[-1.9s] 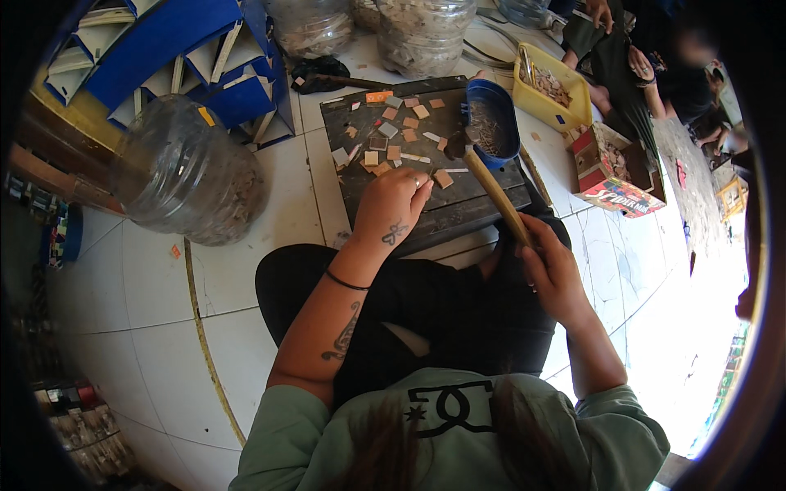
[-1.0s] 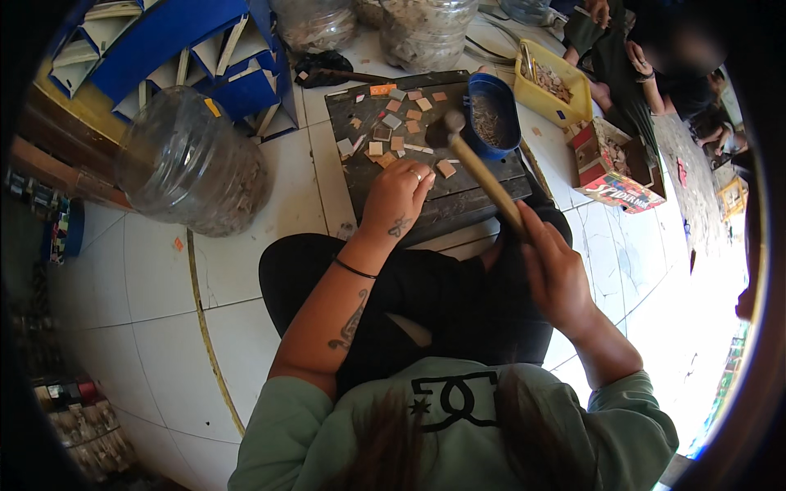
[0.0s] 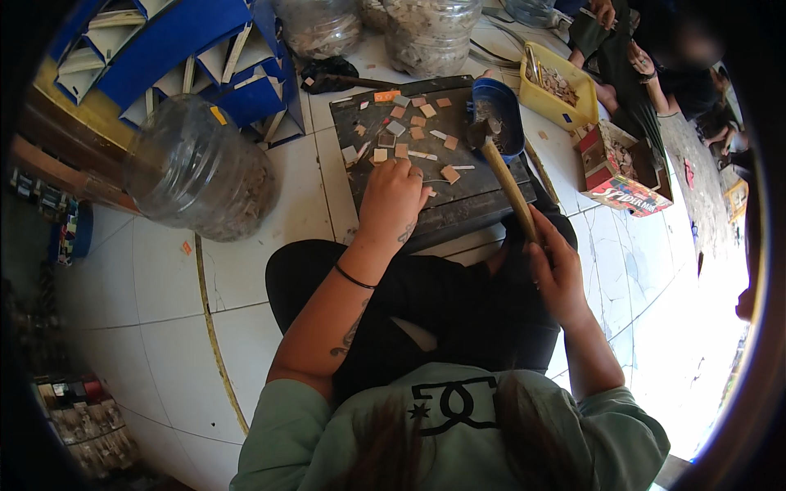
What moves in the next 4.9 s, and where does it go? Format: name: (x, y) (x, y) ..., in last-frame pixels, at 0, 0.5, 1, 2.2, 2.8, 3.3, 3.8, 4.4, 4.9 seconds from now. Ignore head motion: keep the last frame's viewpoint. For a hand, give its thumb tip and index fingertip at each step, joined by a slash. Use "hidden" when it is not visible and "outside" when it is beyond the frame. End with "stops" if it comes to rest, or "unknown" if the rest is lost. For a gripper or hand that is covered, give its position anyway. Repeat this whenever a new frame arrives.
wooden-handled hammer with red grip: (508, 184) (487, 205) (466, 207) (455, 206) (460, 201) (469, 202) (504, 184) (488, 182) (492, 182)
small stack of square pieces on a nail: (418, 188) (400, 198) (401, 195) (402, 193) (398, 203) (399, 203) (419, 175) hidden hidden
left hand: (426, 185)/(412, 182) (407, 202)/(399, 198) (403, 199)/(395, 197) (403, 197)/(392, 199) (400, 205)/(395, 202) (403, 204)/(395, 204) (424, 179)/(423, 171) (437, 178)/(427, 184) (439, 180)/(430, 185)
right hand: (533, 249)/(532, 209) (515, 256)/(512, 220) (494, 257)/(486, 215) (489, 256)/(481, 215) (497, 259)/(488, 213) (500, 254)/(490, 211) (526, 235)/(524, 192) (525, 244)/(518, 194) (538, 251)/(526, 195)

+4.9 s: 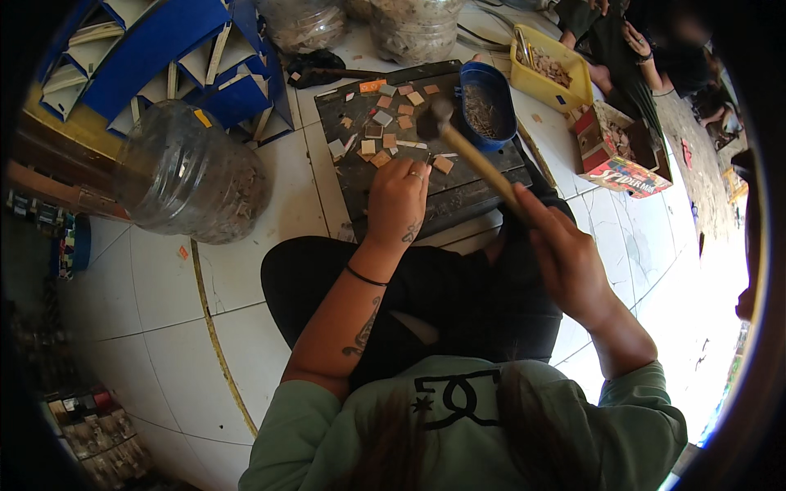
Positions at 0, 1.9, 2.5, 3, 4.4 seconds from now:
wooden-handled hammer with red grip: (484, 169) (442, 135) stops
left hand: (430, 169)/(421, 175) (444, 258)/(451, 241) (443, 258)/(451, 247) (441, 171)/(434, 157) (432, 182)/(430, 179)

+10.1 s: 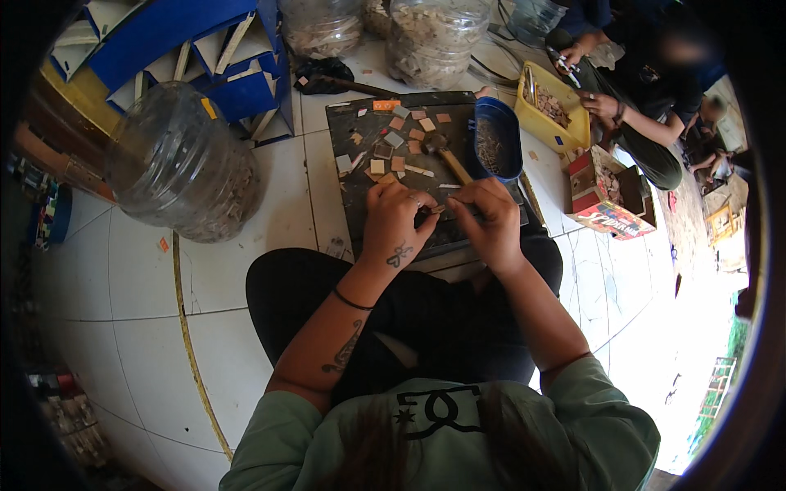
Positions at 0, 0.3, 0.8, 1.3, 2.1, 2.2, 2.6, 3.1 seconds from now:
small stack of square pieces on a nail: (438, 209) (438, 209) (435, 212) (442, 215) (69, 415) (53, 339) hidden hidden
thin metal nail: (447, 205) (446, 205) (449, 212) (451, 218) (593, 222) (586, 226) (592, 229) (583, 233)
left hand: (435, 213)/(431, 209) (435, 214)/(430, 208) (434, 216)/(430, 211) (437, 219)/(433, 213) (93, 404)/(77, 363) (66, 342)/(59, 320) unknown
right hand: (454, 204)/(460, 201) (454, 204)/(460, 202) (447, 217)/(449, 210) (456, 226)/(459, 221) (617, 225)/(606, 214) (609, 227)/(599, 214) (613, 231)/(604, 220) (599, 234)/(591, 222)

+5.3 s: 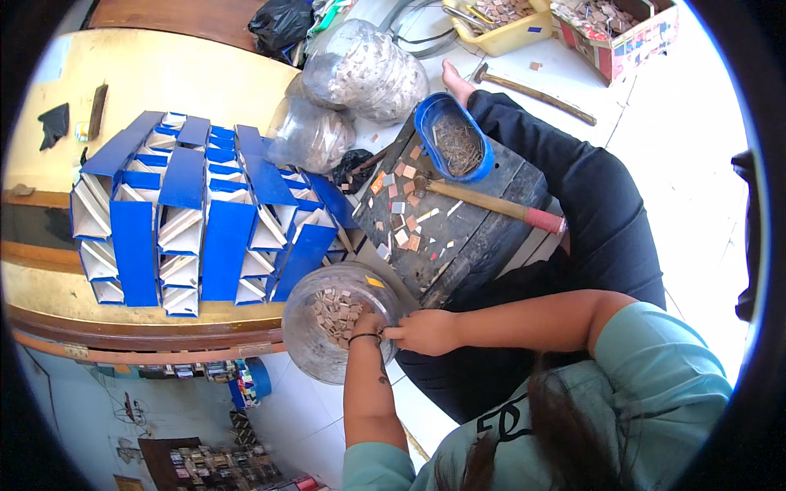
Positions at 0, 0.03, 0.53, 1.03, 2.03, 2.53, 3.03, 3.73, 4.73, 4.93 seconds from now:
large clear plastic jug with orange label: (343, 323) (342, 323) (346, 317) (348, 319) (349, 317) (347, 312) (345, 311) (330, 329) (311, 305) (311, 305)
handful of small brown square pieces: hidden hidden hidden hidden hidden (346, 306) (396, 235) (408, 233) stops
left hand: (392, 308)/(385, 300) (392, 308)/(385, 301) (394, 307)/(392, 305) (393, 305)/(392, 303) (395, 296)/(390, 294) (350, 301)/(350, 304) (392, 214)/(396, 218) (379, 364)/(366, 360) (552, 250)/(550, 246) (548, 255)/(547, 251)
right hand: (405, 346)/(395, 337) (404, 346)/(395, 337) (403, 345)/(395, 336) (405, 347)/(398, 337) (408, 347)/(405, 339) (410, 348)/(409, 339) (413, 346)/(413, 338) (446, 361)/(444, 353) (522, 344)/(519, 340) (520, 348)/(517, 344)

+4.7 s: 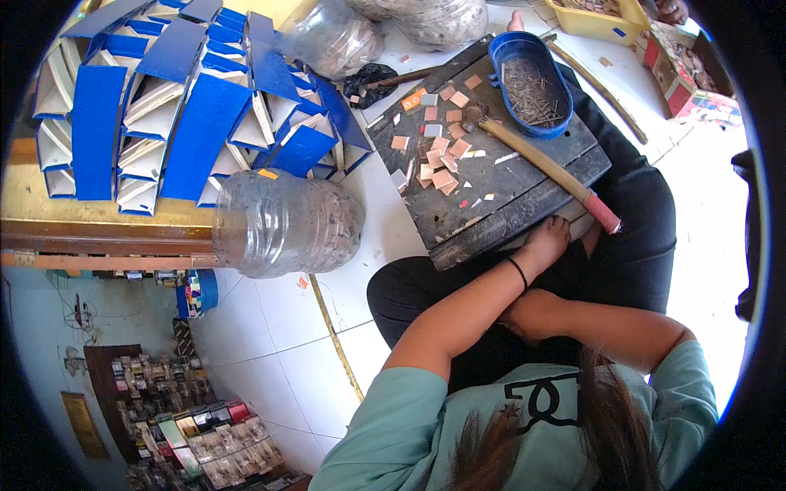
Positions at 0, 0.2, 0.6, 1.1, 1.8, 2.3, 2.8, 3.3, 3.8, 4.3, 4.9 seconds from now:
thin metal nail: hidden hidden hidden hidden (514, 160) (495, 173) (527, 157) (560, 139) hidden hidden hidden
small grey square piece: (432, 130) (432, 130) (432, 130) (432, 130) (432, 130) (432, 130) (432, 130) (432, 130) (432, 130) (464, 172) (463, 188)
left hand: (560, 240)/(559, 236) (554, 243)/(553, 239) (555, 247)/(557, 241) (431, 98)/(434, 74) (489, 197)/(483, 186) (494, 197)/(487, 190) (436, 126)/(421, 109) (492, 194)/(478, 178) (432, 136)/(436, 115) (462, 180)/(461, 165) (467, 201)/(461, 179)
right hand: (509, 327)/(505, 321) (506, 330)/(502, 324) (506, 326)/(502, 318) (537, 316)/(526, 312) (519, 165)/(522, 153) (505, 177)/(504, 166) (535, 164)/(536, 154) (569, 143)/(570, 133) (587, 152)/(589, 139) (585, 160)/(587, 148) (549, 175)/(550, 165)

